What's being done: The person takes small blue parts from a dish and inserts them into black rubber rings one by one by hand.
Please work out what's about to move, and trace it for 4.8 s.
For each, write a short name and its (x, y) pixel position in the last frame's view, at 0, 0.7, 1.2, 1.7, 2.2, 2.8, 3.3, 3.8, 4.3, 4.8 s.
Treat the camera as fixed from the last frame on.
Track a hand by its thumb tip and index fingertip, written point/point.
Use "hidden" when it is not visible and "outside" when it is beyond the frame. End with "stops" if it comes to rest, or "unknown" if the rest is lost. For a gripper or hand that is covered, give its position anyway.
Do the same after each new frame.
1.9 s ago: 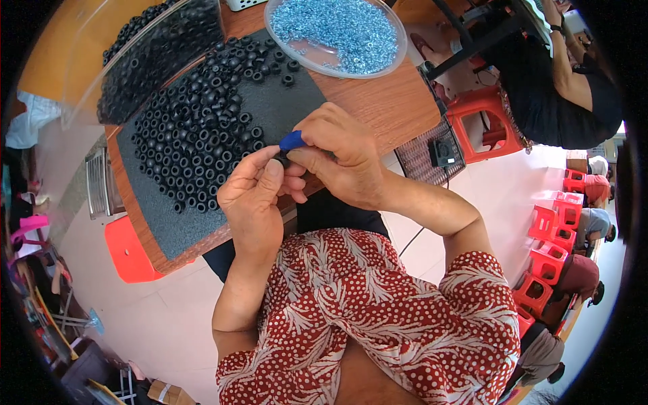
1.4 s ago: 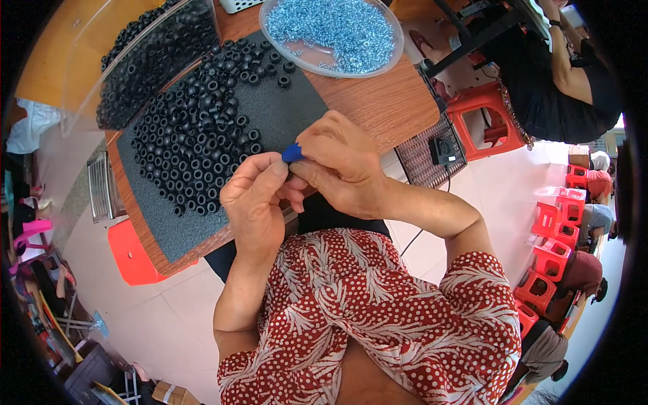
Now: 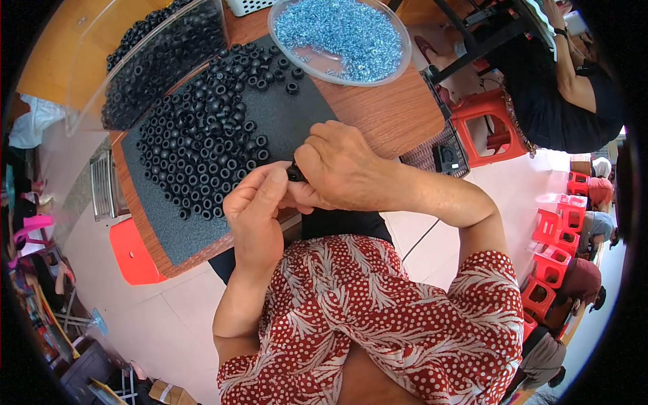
black rubber ring: (292, 88) (292, 88) (292, 88) (292, 88) (292, 88) (292, 88) (292, 88) (285, 122) (278, 163) (288, 170)
left hand: (276, 171)/(292, 166) (293, 173)/(305, 171) (290, 172)/(299, 168) (290, 177)/(308, 178) (294, 175)/(311, 178) (299, 180)/(305, 169) (304, 180)/(310, 168) (296, 170)/(300, 160) (274, 164)/(271, 149) (286, 173)/(287, 157)
right hand: (299, 182)/(319, 170) (309, 186)/(326, 174) (299, 191)/(316, 172) (309, 187)/(326, 177) (311, 189)/(331, 179) outside (301, 46)/(301, 37) (297, 116)/(296, 106) (293, 164)/(290, 153) (298, 167)/(304, 161)

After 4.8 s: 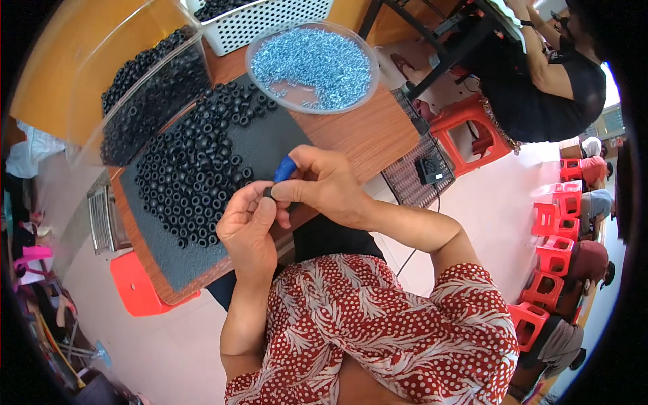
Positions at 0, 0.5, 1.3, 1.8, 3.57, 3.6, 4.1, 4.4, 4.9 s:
black rubber ring: (268, 192) (282, 193) (286, 197) (284, 197) (277, 195) (276, 194) (229, 149) (225, 149) (219, 133)
left hand: (268, 197)/(269, 183) (281, 196)/(282, 191) (283, 203)/(282, 195) (284, 203)/(282, 194) (279, 199)/(278, 191) (277, 198)/(276, 191) (240, 152)/(232, 145) (229, 152)/(221, 146) (224, 134)/(217, 135)
right hand: (279, 191)/(285, 185) (316, 98)/(314, 90) (305, 96)/(309, 89) (304, 86)/(301, 83) (296, 99)/(303, 89) (292, 104)/(300, 94) (248, 153)/(253, 151) (242, 146)/(247, 144) (251, 157)/(257, 147)

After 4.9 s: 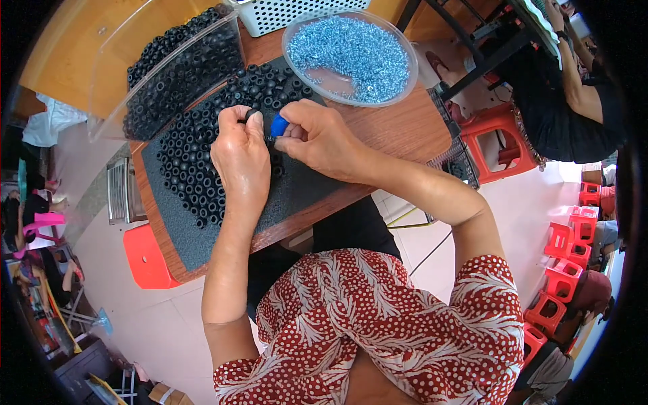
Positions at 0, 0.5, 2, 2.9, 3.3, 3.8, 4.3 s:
black rubber ring: (251, 115) (254, 135) (284, 202) (281, 189) (280, 183) stops
small blue metal spring: hidden (275, 133) hidden (273, 166) (285, 177) (287, 177) (291, 178)
left hand: (256, 116)/(249, 116) (250, 133)/(255, 126) (273, 203)/(288, 192) (269, 190)/(284, 180) (266, 187)/(283, 170) (277, 186)/(283, 170) (281, 185)/(282, 171)
right hand: (283, 143)/(289, 133) (287, 138)/(288, 127) (253, 144)/(252, 139) (283, 169)/(286, 161) (298, 179)/(294, 166) (302, 179)/(300, 167) (304, 179)/(300, 169)

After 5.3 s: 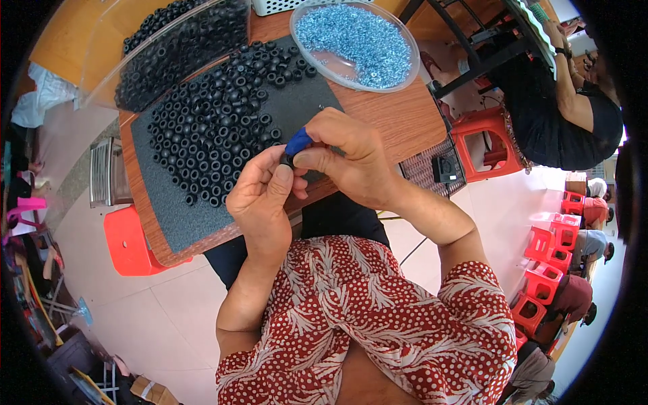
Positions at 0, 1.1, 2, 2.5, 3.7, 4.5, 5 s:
black rubber ring: (287, 160) (296, 160) (296, 166) hidden (297, 167) stops
left hand: (286, 165)/(287, 149) (286, 159)/(295, 152) (287, 158)/(294, 155) (289, 162)/(295, 161) (279, 161)/(300, 159) (284, 167)/(291, 162) (286, 170)/(306, 170)
right hand: (303, 159)/(304, 148) (307, 154)/(312, 142) (301, 180)/(308, 157) (307, 177)/(317, 163) (304, 175)/(317, 166) (300, 182)/(310, 167) (306, 179)/(314, 163)

